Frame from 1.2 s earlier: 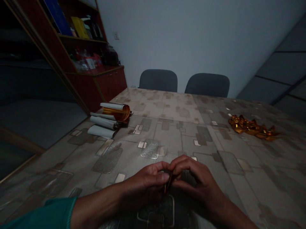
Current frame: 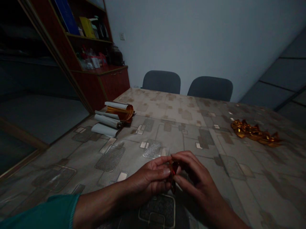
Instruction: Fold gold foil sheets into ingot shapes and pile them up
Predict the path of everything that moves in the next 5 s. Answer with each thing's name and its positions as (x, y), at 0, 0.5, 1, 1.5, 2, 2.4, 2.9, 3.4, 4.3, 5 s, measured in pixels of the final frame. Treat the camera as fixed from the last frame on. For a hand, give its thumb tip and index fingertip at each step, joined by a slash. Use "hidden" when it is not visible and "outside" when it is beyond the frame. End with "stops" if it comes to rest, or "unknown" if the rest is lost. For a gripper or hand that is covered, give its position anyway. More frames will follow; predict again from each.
small gold foil ingot: (174, 175) (173, 176) (173, 178) (172, 177) (169, 180) (169, 179) (171, 185) (173, 183) (171, 187) (173, 191)
left hand: (172, 171)/(176, 160) (173, 173)/(175, 159) (174, 175)/(176, 158) (172, 173)/(166, 169) (169, 171)/(164, 172) (172, 171)/(164, 171) (175, 180)/(166, 174) (175, 187)/(169, 171) (174, 184)/(172, 183) (176, 189)/(176, 191)
right hand: (174, 176)/(172, 162) (175, 175)/(177, 174) (174, 185)/(176, 174) (174, 183)/(176, 175) (168, 187)/(173, 180) (173, 183)/(174, 175) (173, 181)/(175, 183) (175, 180)/(177, 185) (175, 182)/(174, 183) (174, 183)/(175, 187)

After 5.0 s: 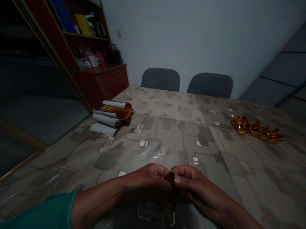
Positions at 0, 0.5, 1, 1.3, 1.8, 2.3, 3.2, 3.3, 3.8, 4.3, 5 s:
small gold foil ingot: (172, 188) (171, 185) (172, 184) (172, 183) (172, 181) (173, 182) (173, 184) (173, 184) (173, 183) (172, 183) (170, 179)
left hand: (175, 187)/(175, 189) (173, 185)/(174, 187) (172, 180)/(176, 183) (172, 179)/(173, 181) (171, 178)/(172, 176) (172, 180)/(173, 179) (171, 181)/(177, 185) (172, 181)/(177, 185) (172, 180)/(177, 184) (174, 182)/(175, 183) (174, 178)/(174, 179)
right hand: (173, 181)/(175, 185) (174, 178)/(178, 186) (175, 175)/(176, 182) (175, 174)/(175, 181) (175, 177)/(173, 182) (174, 175)/(175, 184) (174, 178)/(172, 186) (174, 178)/(174, 188) (174, 177)/(175, 186) (174, 176)/(176, 185) (172, 173)/(172, 181)

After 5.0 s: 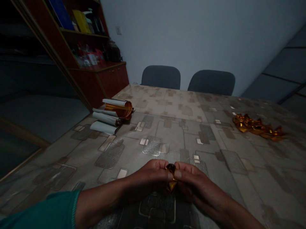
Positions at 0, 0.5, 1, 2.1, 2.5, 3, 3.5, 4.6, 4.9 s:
left hand: (175, 176)/(174, 178) (176, 177)/(178, 179) (171, 166)/(178, 175) (175, 173)/(181, 180) (170, 167)/(177, 173) (170, 169)/(176, 175) (169, 171)/(178, 175) (174, 176)/(179, 181) (172, 176)/(176, 181)
right hand: (173, 172)/(173, 179) (173, 171)/(174, 179) (176, 169)/(170, 172) (173, 169)/(167, 173) (176, 169)/(171, 173) (176, 170)/(171, 172) (177, 166)/(174, 178) (172, 169)/(178, 182) (173, 174)/(175, 169)

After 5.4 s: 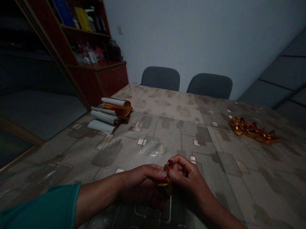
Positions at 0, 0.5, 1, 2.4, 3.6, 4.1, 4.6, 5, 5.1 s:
small gold foil ingot: (166, 178) (166, 178) (167, 173) (171, 157) (171, 163) stops
left hand: (168, 175)/(172, 181) (165, 172)/(170, 184) (164, 169)/(170, 178) (167, 157)/(168, 160) (167, 171)/(170, 164) (168, 172)/(171, 164) (169, 170)/(171, 169) (169, 167)/(166, 156) (168, 162)/(163, 161)
right hand: (169, 173)/(169, 171) (168, 169)/(169, 171) (168, 171)/(172, 171) (181, 159)/(171, 146) (173, 170)/(176, 178) (174, 170)/(173, 176) (178, 167)/(179, 163) (172, 169)/(173, 168) (171, 168)/(174, 166)

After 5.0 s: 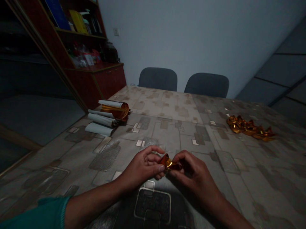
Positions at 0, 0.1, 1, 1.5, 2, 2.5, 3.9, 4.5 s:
small gold foil ingot: (169, 163) (168, 162) (167, 174) (168, 176) (168, 174) (168, 172) (169, 176) (169, 173)
left hand: (167, 167)/(164, 157) (166, 163)/(162, 162) (162, 172)/(168, 173) (166, 172)/(172, 177) unknown
right hand: (171, 170)/(172, 168) (170, 169)/(173, 167) (171, 171)/(166, 179) (170, 172)/(166, 178) (172, 171)/(165, 175) (173, 170)/(163, 174) (169, 175)/(162, 179) (171, 167)/(163, 174)

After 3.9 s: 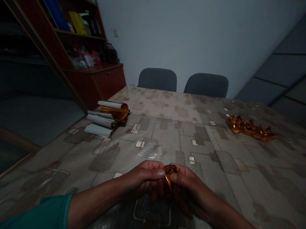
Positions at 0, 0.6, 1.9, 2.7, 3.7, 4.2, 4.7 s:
small gold foil ingot: (168, 177) (168, 174) (164, 175) (163, 176) (164, 176) (171, 177) (167, 162)
left hand: (166, 172)/(167, 179) (165, 168)/(167, 175) (168, 171)/(169, 177) (171, 171)/(169, 181) (170, 174)/(170, 182) (167, 187)/(174, 163) (168, 173)/(163, 158)
right hand: (168, 176)/(162, 180) (171, 168)/(163, 175) (170, 170)/(168, 178) (169, 171)/(168, 176) (170, 171)/(170, 179) (176, 172)/(177, 177) (172, 175)/(171, 157)

